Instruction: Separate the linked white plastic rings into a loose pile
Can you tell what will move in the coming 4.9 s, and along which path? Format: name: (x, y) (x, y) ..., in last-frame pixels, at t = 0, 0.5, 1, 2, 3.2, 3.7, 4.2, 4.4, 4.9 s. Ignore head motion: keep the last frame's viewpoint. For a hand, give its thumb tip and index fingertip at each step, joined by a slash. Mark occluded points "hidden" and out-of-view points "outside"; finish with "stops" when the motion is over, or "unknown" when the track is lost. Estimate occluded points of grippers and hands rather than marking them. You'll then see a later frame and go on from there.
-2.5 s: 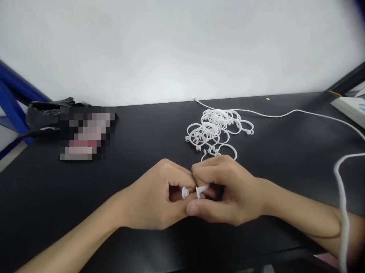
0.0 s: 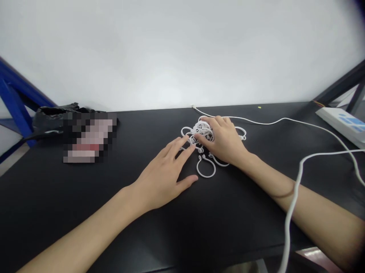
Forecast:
pile of white plastic rings: (205, 133) (206, 129) (202, 125) (200, 129) (209, 123) stops
white plastic snap ring: hidden hidden hidden hidden (185, 144) (184, 143) (184, 145) (190, 145) (195, 146)
left hand: (196, 174)/(194, 146) (195, 175)/(192, 148) (195, 175)/(192, 149) (208, 181)/(198, 140) (181, 136)/(184, 128) (180, 148)/(176, 144) (178, 143)/(179, 143) (182, 145)/(185, 144) (181, 145)/(183, 143)
right hand: (197, 135)/(202, 119) (202, 128)/(204, 117) (191, 113)/(202, 116) (208, 145)/(209, 119) (232, 102)/(225, 106) (197, 138)/(196, 130) (191, 151)/(189, 136) (188, 160)/(186, 133) (193, 153)/(191, 136)

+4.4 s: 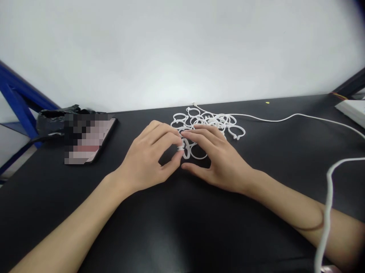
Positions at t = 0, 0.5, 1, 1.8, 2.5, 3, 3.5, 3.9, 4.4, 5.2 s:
white plastic snap ring: (198, 150) (198, 150) (198, 150) (198, 150) (194, 146) (189, 148) (192, 151) (191, 153) (138, 118) (125, 125)
white plastic snap ring: (186, 149) (191, 149) (193, 154) (165, 121) (126, 125) stops
white plastic snap ring: hidden hidden hidden hidden hidden hidden (182, 141) (182, 141) (182, 141) (180, 151)
left hand: (178, 148)/(181, 148) (177, 147)/(179, 145) (176, 147)/(181, 152) (155, 126)/(156, 127) (180, 150)/(179, 147) (181, 148)/(178, 149) (181, 150)/(180, 148) (179, 149)/(176, 151) (133, 120)/(131, 125) (185, 159)/(185, 141)
right hand: (185, 163)/(182, 135) (190, 156)/(188, 138) (188, 160)/(191, 147) (191, 152)/(191, 137) (195, 150)/(193, 151) (191, 156)/(185, 146) (188, 160)/(185, 142) (187, 160)/(187, 147) (192, 152)/(188, 140) (191, 150)/(185, 146)

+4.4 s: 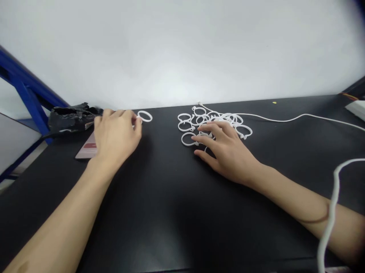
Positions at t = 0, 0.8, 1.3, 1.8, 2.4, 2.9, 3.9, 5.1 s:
white plastic snap ring: (145, 116) (131, 122) stops
white plastic snap ring: (189, 139) (187, 148) (187, 148) (179, 139) (135, 123) (135, 124) (123, 136) (123, 136)
white plastic snap ring: hidden hidden hidden (205, 140) (206, 140) (206, 139) (201, 149) (190, 153)
left hand: (141, 118)/(138, 122) (191, 156)/(190, 139) (191, 156)/(191, 139) (184, 144)/(185, 129) (137, 127)/(136, 112) (134, 129)/(135, 116) (195, 148)/(197, 143) (195, 154)/(197, 136)
right hand: (197, 150)/(193, 138) (197, 148)/(192, 143) (199, 148)/(194, 149) (199, 147)/(195, 135) (204, 142)/(201, 143) (204, 139)/(203, 138) (199, 145)/(193, 141) (200, 145)/(192, 144)

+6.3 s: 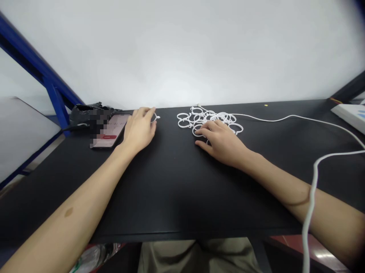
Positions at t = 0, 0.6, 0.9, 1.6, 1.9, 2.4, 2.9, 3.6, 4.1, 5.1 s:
white plastic snap ring: (153, 117) (149, 119) (146, 120) (146, 120) (146, 120) (146, 120) hidden hidden hidden hidden
white plastic snap ring: (199, 130) (198, 131) (190, 136) (189, 138) (190, 141) (191, 144) (153, 117) (151, 120) (149, 122) (149, 122)
white plastic snap ring: hidden hidden hidden hidden hidden hidden hidden hidden (192, 142) (187, 131)
left hand: (155, 121)/(157, 109) (151, 122)/(155, 115) (194, 149)/(194, 128) (193, 146)/(192, 133) (195, 147)/(191, 137) (197, 152)/(190, 144) (157, 122)/(158, 109) (158, 128)/(163, 117) (191, 143)/(190, 147) (193, 139)/(191, 126)
right hand: (198, 141)/(196, 133) (199, 136)/(198, 138) (196, 141)/(190, 142) (195, 139)/(190, 135) (196, 137)/(192, 138) (198, 138)/(193, 144) (198, 145)/(202, 139) (198, 145)/(193, 145) (195, 140)/(190, 142) (195, 137)/(191, 135)

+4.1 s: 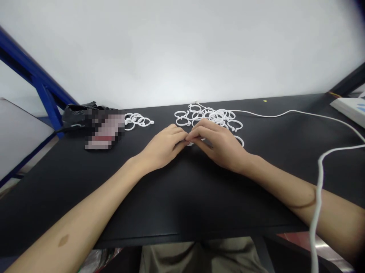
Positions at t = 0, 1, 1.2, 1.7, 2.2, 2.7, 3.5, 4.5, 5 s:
white plastic snap ring: (190, 141) (184, 130) (185, 132) (189, 140) (189, 141) (163, 119) hidden (153, 118) (153, 118)
white plastic snap ring: (182, 121) (182, 121) (182, 121) (182, 121) (182, 121) (182, 121) (182, 126) (189, 138) (189, 140)
left hand: (189, 142)/(188, 146) (191, 138)/(189, 124) (188, 140)/(190, 123) (195, 148)/(191, 135) (197, 149)/(193, 138) (167, 124)/(169, 109) (171, 130)/(178, 119) (192, 146)/(192, 136) (194, 148)/(193, 136)
right hand: (193, 139)/(189, 142) (193, 136)/(189, 134) (194, 136)/(189, 134) (190, 139)/(190, 138) (195, 137)/(195, 142) (193, 140)/(193, 128) (188, 137)/(183, 130) (196, 141)/(190, 144) (190, 139)/(191, 138)

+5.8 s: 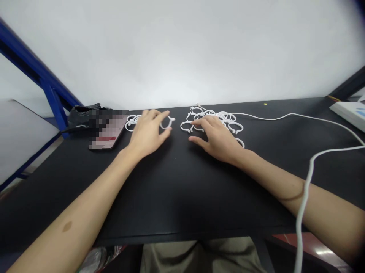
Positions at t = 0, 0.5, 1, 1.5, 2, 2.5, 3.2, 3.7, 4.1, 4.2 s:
white plastic snap ring: (165, 122) (154, 124) (143, 127) stops
white plastic snap ring: (186, 127) (184, 135) (182, 142) (187, 143) (180, 136) (167, 134) (149, 131) stops
white plastic snap ring: hidden hidden hidden (199, 126) (199, 126) (195, 128) (183, 141) (187, 143) stops
left hand: (175, 130)/(175, 116) (165, 132)/(170, 116) (188, 148)/(185, 144) (194, 151)/(188, 144) (186, 141)/(186, 130) (158, 126)/(159, 114) (190, 148)/(188, 138) (196, 150)/(189, 144) stops
right hand: (190, 138)/(191, 124) (189, 140)/(188, 139) (189, 141)/(186, 142) (191, 140)/(190, 143) (191, 135)/(191, 128) (200, 131)/(201, 132) (195, 139)/(190, 140) (190, 142)/(189, 145) stops

